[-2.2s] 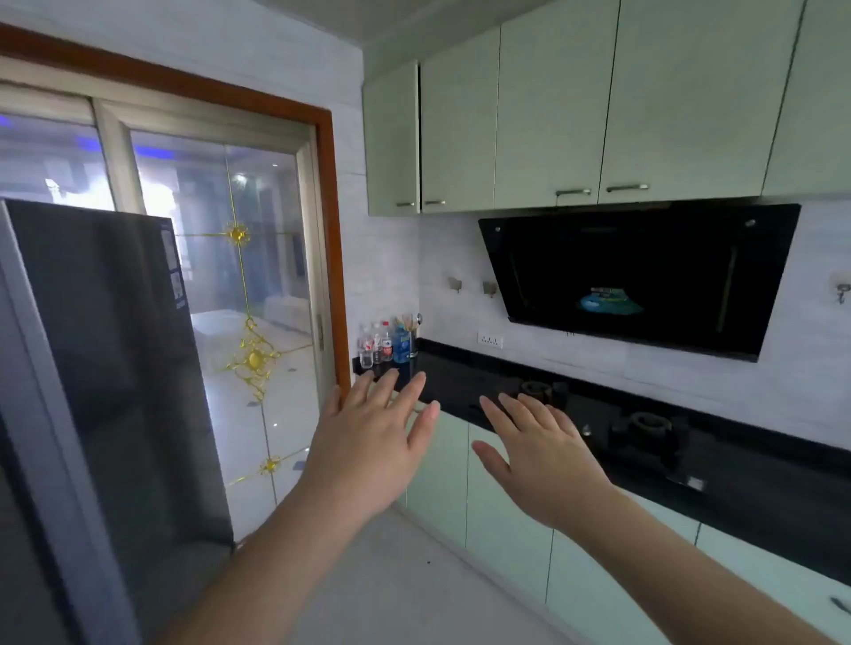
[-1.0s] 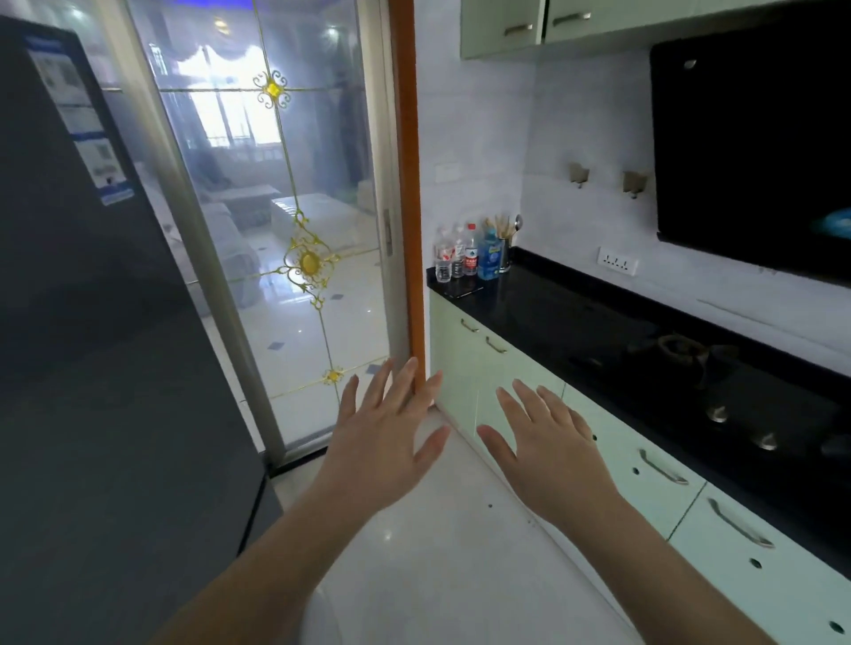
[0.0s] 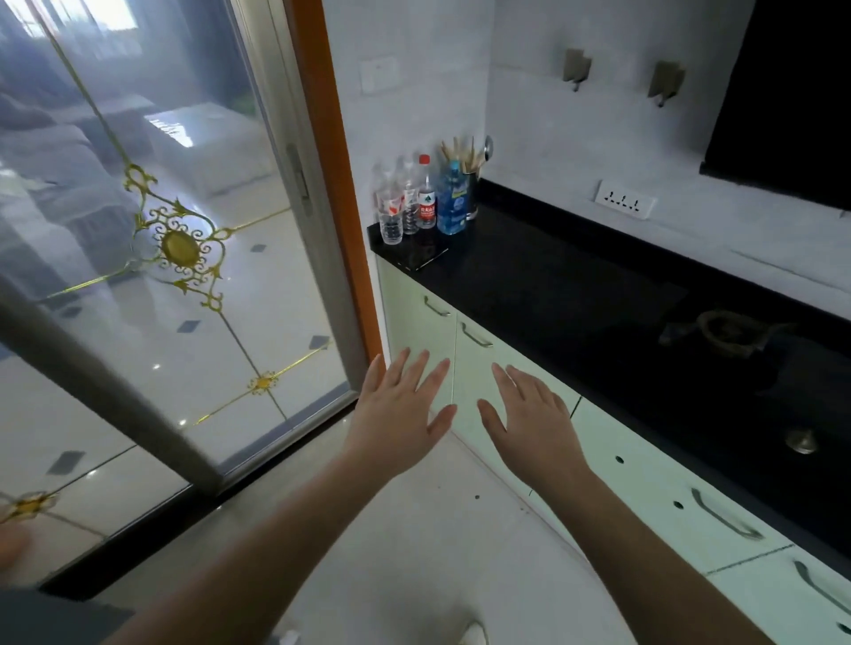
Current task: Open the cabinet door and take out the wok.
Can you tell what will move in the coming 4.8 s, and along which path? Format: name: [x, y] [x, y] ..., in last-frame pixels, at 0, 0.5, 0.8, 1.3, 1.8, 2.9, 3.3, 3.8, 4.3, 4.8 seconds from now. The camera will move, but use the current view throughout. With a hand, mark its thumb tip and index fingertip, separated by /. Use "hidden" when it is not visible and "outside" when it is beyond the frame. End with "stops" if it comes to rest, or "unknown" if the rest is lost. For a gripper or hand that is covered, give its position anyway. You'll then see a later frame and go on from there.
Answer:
pale green cabinet door: [489, 383] [489, 383] [489, 383] [489, 383] [489, 383] [496, 394] [496, 406] [494, 417] [495, 429] [503, 436]
pale green cabinet door: [416, 326] [416, 326] [416, 326] [416, 326] [416, 326] [416, 326] [416, 326] [410, 317] [402, 318] [396, 315]
left hand: [456, 402]/[447, 354] [443, 339]/[435, 305] [430, 320]/[425, 288] [426, 322]/[433, 302] [432, 318]/[440, 302] [406, 321]/[425, 314] [416, 321]/[435, 315] [429, 326]/[452, 316] [410, 334]/[432, 310] [403, 333]/[421, 320]
right hand: [483, 398]/[497, 361] [472, 338]/[479, 313] [451, 327]/[462, 306] [445, 330]/[461, 314] [445, 334]/[459, 321] [437, 355]/[457, 343] [423, 365]/[447, 365] [425, 362]/[430, 390] [426, 377]/[429, 397] [419, 395]/[431, 395]

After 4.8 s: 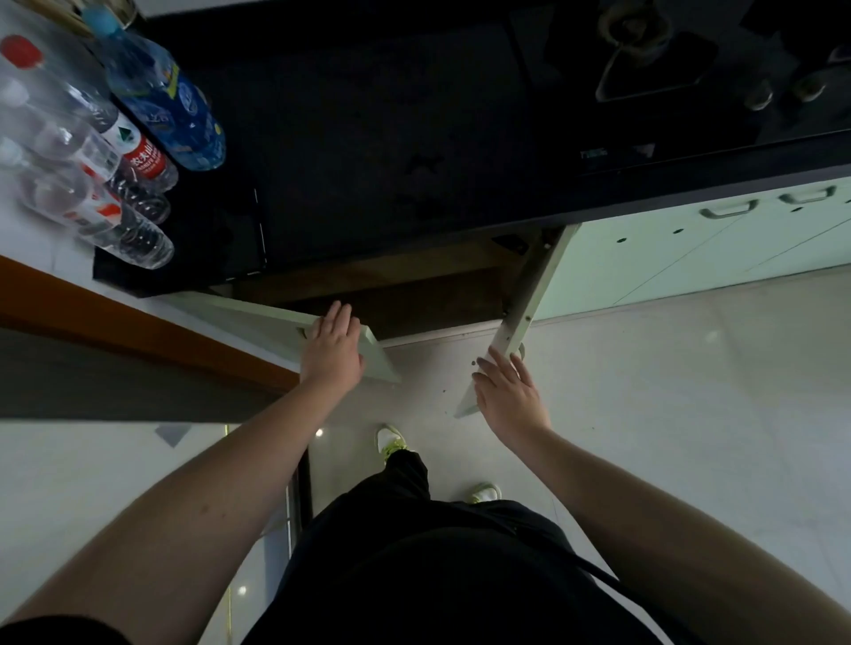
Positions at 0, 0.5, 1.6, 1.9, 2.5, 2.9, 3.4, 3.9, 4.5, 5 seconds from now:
pale green cabinet door: [521, 319] [532, 336] [577, 341] stops
pale green cabinet door: [286, 332] [282, 356] [270, 365] [266, 370] [252, 375] [246, 382] [240, 374] stops
left hand: [361, 351]/[356, 313] [342, 400]/[336, 381] [315, 442]/[310, 415] [286, 475]/[280, 441] [200, 524]/[204, 488] [192, 513]/[183, 500] [280, 435]/[280, 391] [376, 387]/[382, 336] [460, 302]/[462, 257] [459, 302]/[461, 271]
right hand: [479, 391]/[478, 374] [531, 427]/[530, 395] [472, 432]/[462, 390] [363, 437]/[340, 399] [246, 476]/[211, 446] [259, 465]/[227, 432] [317, 433]/[320, 383] [410, 402]/[434, 352] [491, 307]/[511, 264] [492, 289]/[505, 257]

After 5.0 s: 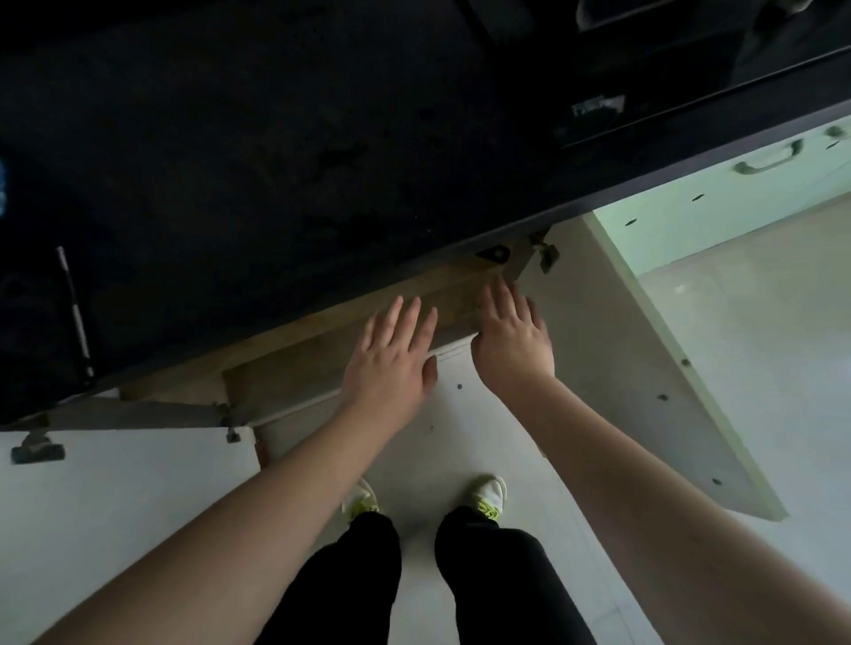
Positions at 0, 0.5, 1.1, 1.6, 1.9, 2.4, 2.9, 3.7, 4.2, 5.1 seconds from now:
black wok with long handle: [492, 254] [492, 254] [375, 256] [386, 278] [376, 282] [384, 296] [386, 303] [423, 410] [350, 537] outside
left hand: [434, 358]/[428, 309] [437, 312]/[431, 274] [419, 337]/[413, 302] [378, 354]/[368, 324] [365, 342]/[376, 337] [397, 315]/[428, 334] [434, 352]/[429, 366] [507, 526]/[506, 559] outside outside
right hand: [478, 326]/[487, 275] [466, 296]/[470, 258] [467, 270]/[470, 254] [375, 312]/[385, 316] [399, 351]/[408, 350] [410, 385]/[419, 398] [411, 413]/[413, 419] [478, 627]/[481, 631] outside outside

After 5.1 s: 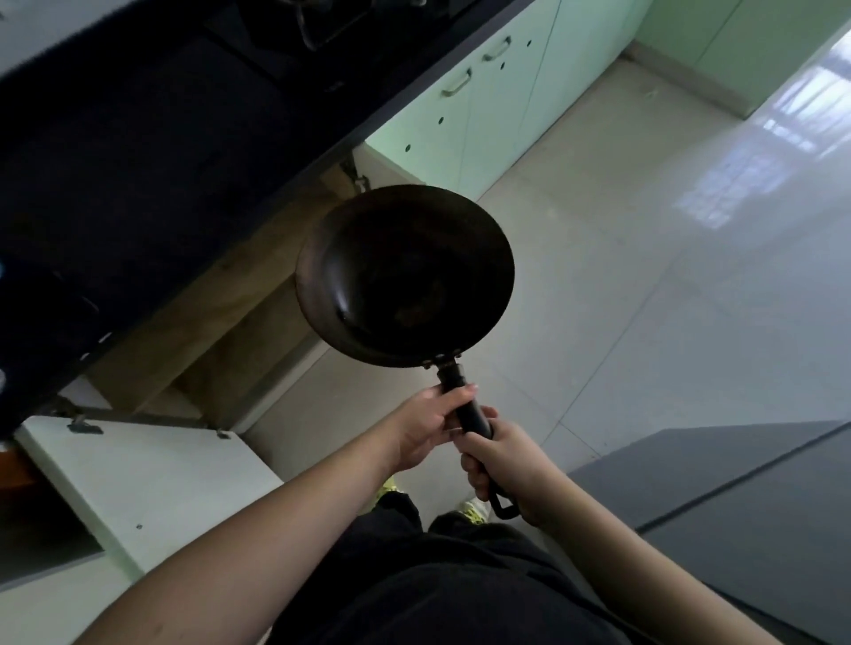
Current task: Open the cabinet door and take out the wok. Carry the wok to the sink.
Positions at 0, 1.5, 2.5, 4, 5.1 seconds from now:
black wok with long handle: [406, 275] [570, 77] [759, 34] outside outside
left hand: [474, 389]/[481, 395] [582, 234]/[585, 253] [729, 173]/[721, 190] outside/[846, 5] outside
right hand: [455, 444]/[454, 444] [541, 274]/[537, 275] [704, 192]/[705, 193] outside outside

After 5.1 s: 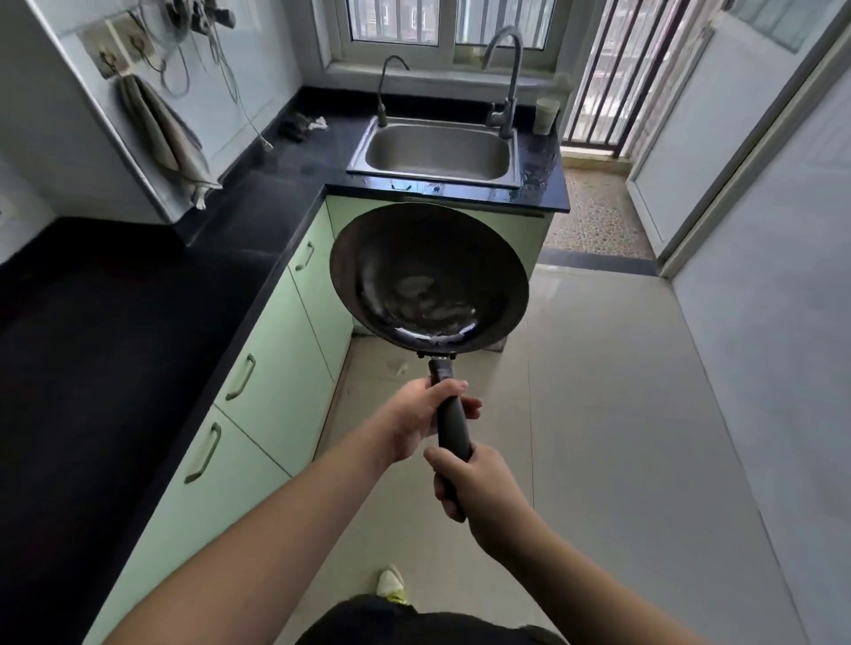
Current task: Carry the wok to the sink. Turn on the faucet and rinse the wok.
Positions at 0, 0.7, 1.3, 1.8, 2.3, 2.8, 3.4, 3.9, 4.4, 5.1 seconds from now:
black wok with long handle: [428, 278] [470, 149] [459, 68] [420, 77] [426, 90] [441, 104] stops
left hand: [465, 385]/[466, 388] [478, 210]/[495, 232] [462, 137]/[456, 149] [419, 139]/[407, 138] [413, 140]/[407, 136] [423, 145]/[417, 137] [422, 142]/[414, 132] [417, 145]/[409, 135] [419, 143]/[410, 132] [427, 138]/[417, 136]
right hand: [424, 457]/[432, 464] [474, 267]/[481, 272] [445, 164]/[446, 184] [453, 131]/[444, 147] [493, 131]/[481, 138] [509, 119]/[501, 121] [490, 108]/[487, 118] [485, 104]/[485, 107] [482, 114]/[484, 116] [483, 111]/[482, 119]

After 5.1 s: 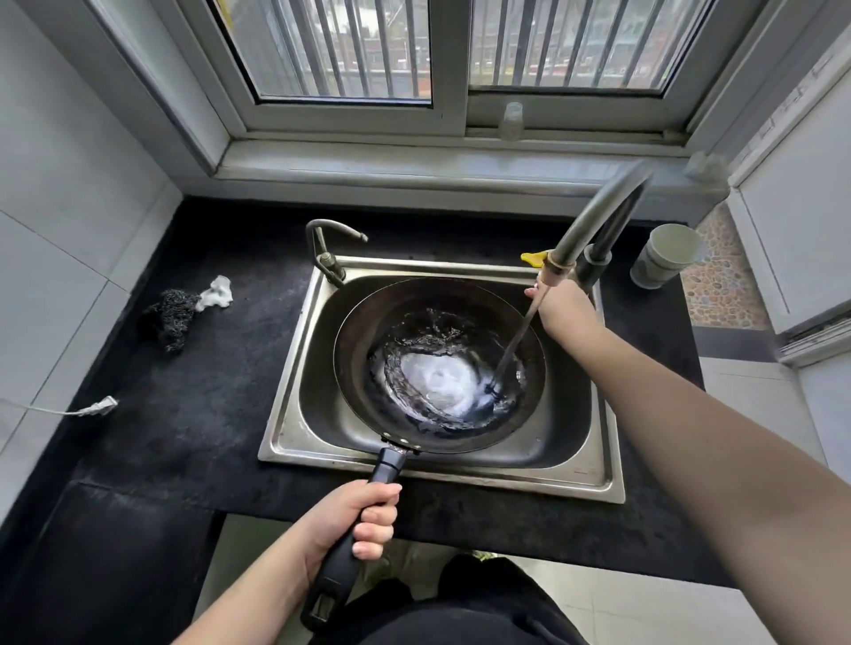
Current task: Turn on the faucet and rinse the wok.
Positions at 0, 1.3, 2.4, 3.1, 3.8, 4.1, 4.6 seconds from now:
black wok with long handle: [439, 366] [418, 373] [435, 365] [477, 403] [474, 395] stops
left hand: [408, 495]/[382, 503] [387, 495]/[363, 501] [394, 480]/[375, 486] [447, 483]/[420, 477] unknown
right hand: [538, 290]/[533, 292] [605, 418]/[587, 405] [596, 431]/[577, 419] [606, 462]/[579, 464] [446, 530]/[408, 631] [451, 546]/[428, 618] [458, 599]/[461, 637]

